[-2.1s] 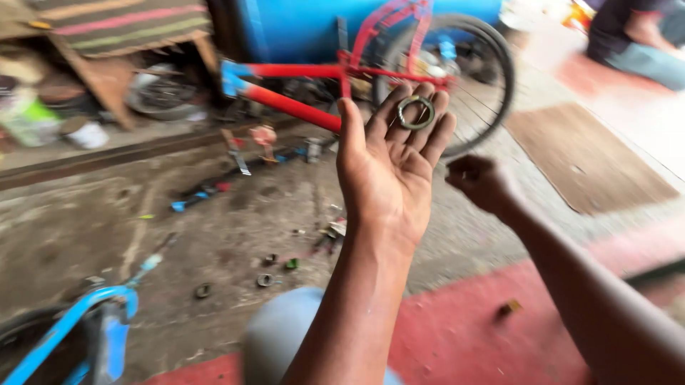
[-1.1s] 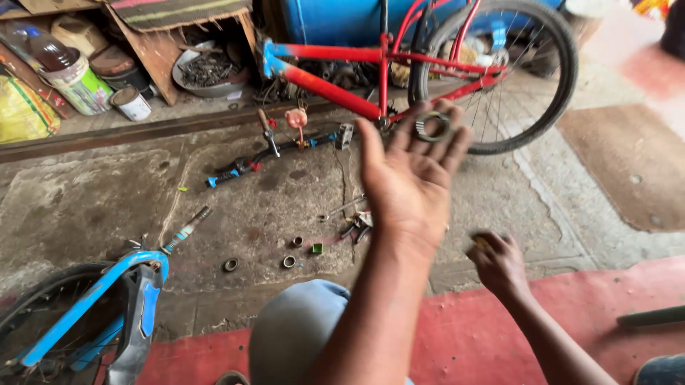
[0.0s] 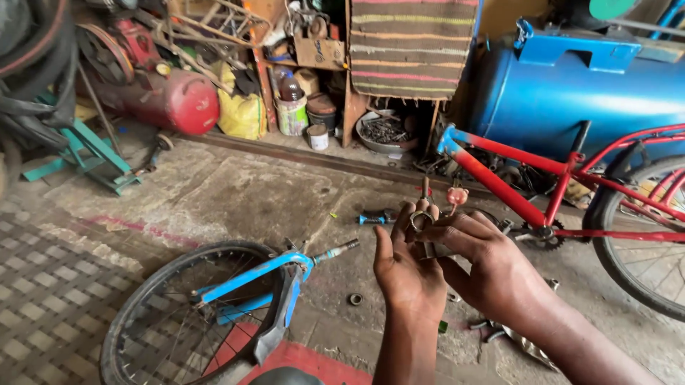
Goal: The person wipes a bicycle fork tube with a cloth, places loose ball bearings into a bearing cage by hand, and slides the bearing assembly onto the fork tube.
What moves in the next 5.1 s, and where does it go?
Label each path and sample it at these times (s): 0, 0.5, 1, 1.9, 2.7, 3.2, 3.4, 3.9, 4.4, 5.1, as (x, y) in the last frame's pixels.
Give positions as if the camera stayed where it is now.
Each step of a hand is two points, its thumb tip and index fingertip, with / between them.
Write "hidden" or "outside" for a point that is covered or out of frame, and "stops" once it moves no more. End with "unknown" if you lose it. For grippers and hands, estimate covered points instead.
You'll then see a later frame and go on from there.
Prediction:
metal bearing ring: (421, 222) (425, 226) (426, 227) (427, 230) (434, 236) (456, 229) (456, 242) (438, 249) (439, 242) (437, 242)
small yellowish box: (437, 248) (439, 249) (442, 249) hidden (472, 350) stops
bunch of small steel ball bearings: hidden hidden (421, 266) (423, 265) (426, 273) (440, 271) (437, 275) (426, 257) (428, 259) (431, 261)
left hand: (374, 228)/(408, 207) (378, 231)/(414, 209) (379, 232)/(415, 210) (415, 234)/(420, 214) (421, 239)/(428, 220) (435, 227)/(450, 202) (395, 229)/(441, 210) (367, 225)/(423, 197) (389, 219)/(427, 203) (383, 219)/(433, 205)
right hand: (446, 269)/(426, 240) (445, 271)/(425, 244) (449, 271)/(430, 244) (463, 318)/(465, 314) (477, 222)/(476, 215) (481, 219)/(466, 213) (479, 239)/(465, 226) (455, 255)/(445, 241) (456, 242)/(446, 232) (456, 246)/(448, 238)

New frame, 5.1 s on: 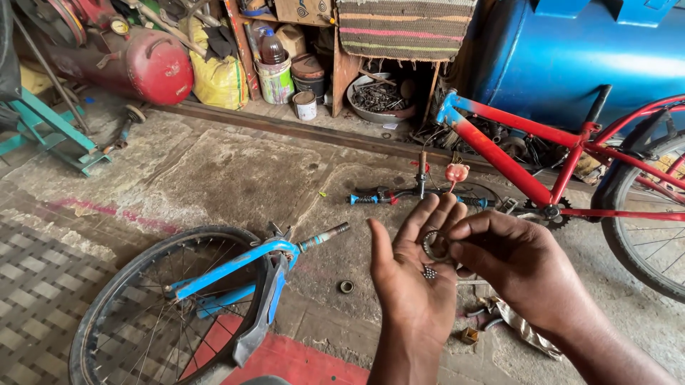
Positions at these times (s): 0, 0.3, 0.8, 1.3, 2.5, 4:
metal bearing ring: (437, 245) (429, 254) (439, 233) (444, 224) (423, 260) (422, 261)
left hand: (366, 220)/(432, 199) (348, 229)/(417, 194) (398, 216)/(429, 202) (421, 226)/(433, 202) (341, 228)/(408, 190) (342, 226)/(411, 190)
right hand: (461, 252)/(451, 239) (452, 267)/(439, 246) (464, 243)/(457, 227) (467, 231)/(463, 215) (441, 274)/(430, 249) (444, 273)/(433, 250)

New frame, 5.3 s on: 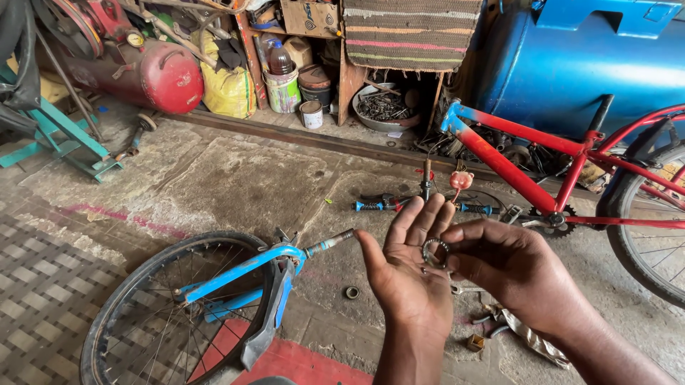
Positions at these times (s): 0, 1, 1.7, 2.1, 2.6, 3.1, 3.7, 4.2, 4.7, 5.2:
metal bearing ring: (436, 253) (440, 235) (434, 233) (428, 230) (423, 229) (401, 217) (399, 219) (400, 220) (400, 232) (407, 231)
small yellowish box: (475, 342) (475, 342) (475, 338) (473, 323) (465, 254) (409, 249) (406, 252) (409, 252) (444, 214) (462, 316)
bunch of small steel ball bearings: (425, 271) hidden hidden hidden hidden hidden (396, 262) (398, 263) (397, 272) (403, 266)
left hand: (354, 231)/(420, 201) (415, 228)/(435, 214) (397, 228)/(425, 215) (383, 225)/(415, 210) (358, 236)/(405, 204) (359, 221)/(390, 198) (357, 223)/(387, 200) (357, 224)/(387, 200) (378, 228)/(390, 209) (393, 233)/(399, 212)
right hand: (458, 265)/(448, 241) (486, 214)/(478, 214) (467, 338)/(473, 329) (469, 275)/(468, 270) (462, 271)/(446, 225) (417, 264)/(399, 226) (415, 267)/(394, 227) (415, 264)/(396, 225) (440, 218)/(441, 204) (458, 314)/(465, 309)

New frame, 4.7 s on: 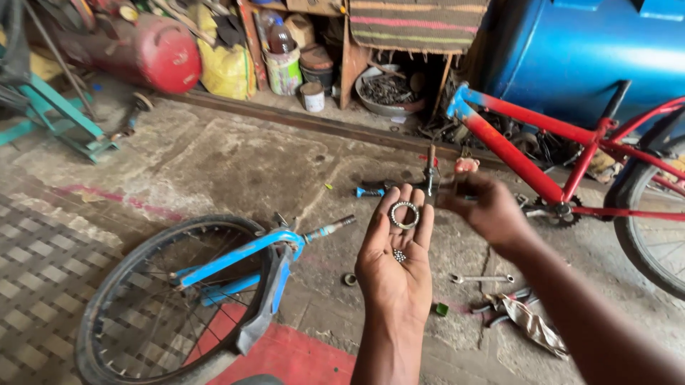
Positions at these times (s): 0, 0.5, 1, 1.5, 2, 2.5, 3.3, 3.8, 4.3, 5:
metal bearing ring: (404, 215) (410, 215) (417, 205) (404, 224) (402, 227) (404, 246) (421, 211) (421, 209) (407, 231) (363, 245)
small yellowish box: (449, 198) (462, 303) (460, 312) stops
bunch of small steel ball bearings: (399, 256) (405, 250) (410, 245) (393, 276) (386, 266) (394, 260) (414, 271) (417, 270) (397, 263) (359, 265)
left hand: (380, 210)/(394, 191) (396, 216)/(403, 194) (399, 207)/(402, 179) (376, 224)/(390, 189) (346, 214)/(383, 183) (319, 223)/(387, 179) (396, 214)/(411, 186) (400, 214)/(412, 187) (324, 221)/(395, 184) (277, 231)/(347, 187)
right hand: (445, 202)/(446, 188) (458, 301)/(465, 296) (460, 187)/(462, 190) (428, 200)/(418, 187) (428, 228)/(414, 208) (424, 260)/(409, 237) (449, 218)/(440, 197) (446, 218)/(439, 195) (432, 240)/(419, 215) (393, 253)/(377, 234)

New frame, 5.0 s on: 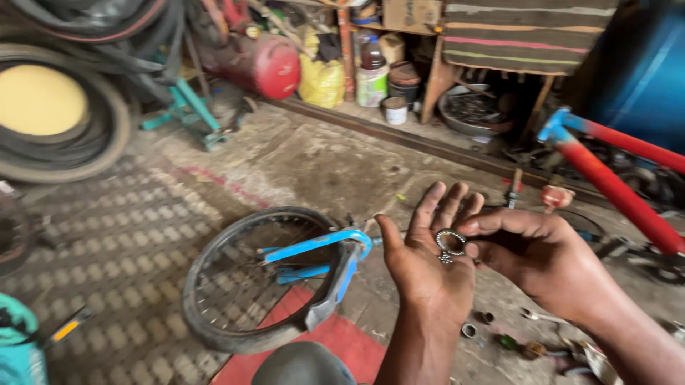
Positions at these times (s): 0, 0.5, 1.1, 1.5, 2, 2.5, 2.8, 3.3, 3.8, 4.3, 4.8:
metal bearing ring: (451, 242) (413, 231) (376, 208) (380, 205) (380, 204) (393, 200) (411, 188) hidden hidden hidden (445, 308)
small yellowish box: (533, 350) (533, 350) (533, 350) (533, 350) (533, 350) (533, 350) (533, 350) (531, 337) (530, 323) (528, 309) (471, 220)
bunch of small steel ball bearings: (445, 258) (401, 257) (372, 257) (376, 256) (376, 251) (383, 250) (401, 233) (420, 230) (433, 236) (457, 239) (435, 226)
left hand: (376, 215)/(443, 187) (343, 217)/(397, 191) (352, 210)/(360, 192) (361, 213)/(368, 189) (324, 212)/(366, 185) (316, 212)/(379, 178) (347, 198)/(400, 171) (372, 206)/(416, 179) (383, 211)/(429, 185) (400, 211)/(450, 181) (376, 204)/(421, 169)
right hand: (480, 254)/(466, 234) (435, 237)/(424, 218) (393, 211)/(387, 196) (397, 208)/(391, 194) (403, 212)/(397, 192) (395, 227)/(402, 175) (416, 203)/(420, 166) (446, 281)/(454, 262) (480, 316)/(491, 297) (514, 313)/(522, 304) (470, 242)/(468, 208)

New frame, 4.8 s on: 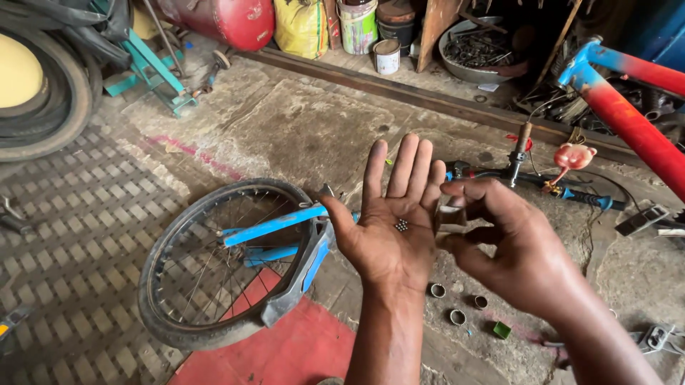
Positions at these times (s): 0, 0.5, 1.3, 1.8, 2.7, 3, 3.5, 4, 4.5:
small yellowish box: (451, 218) (439, 234) (477, 215) (450, 215) outside hidden outside hidden hidden
left hand: (312, 197)/(383, 138) (328, 190)/(403, 143) (463, 198)/(469, 184) (484, 219)/(468, 203) unknown
right hand: (453, 245)/(451, 194) (438, 251)/(419, 206) (456, 236)/(458, 201) (500, 337)/(498, 327) unknown

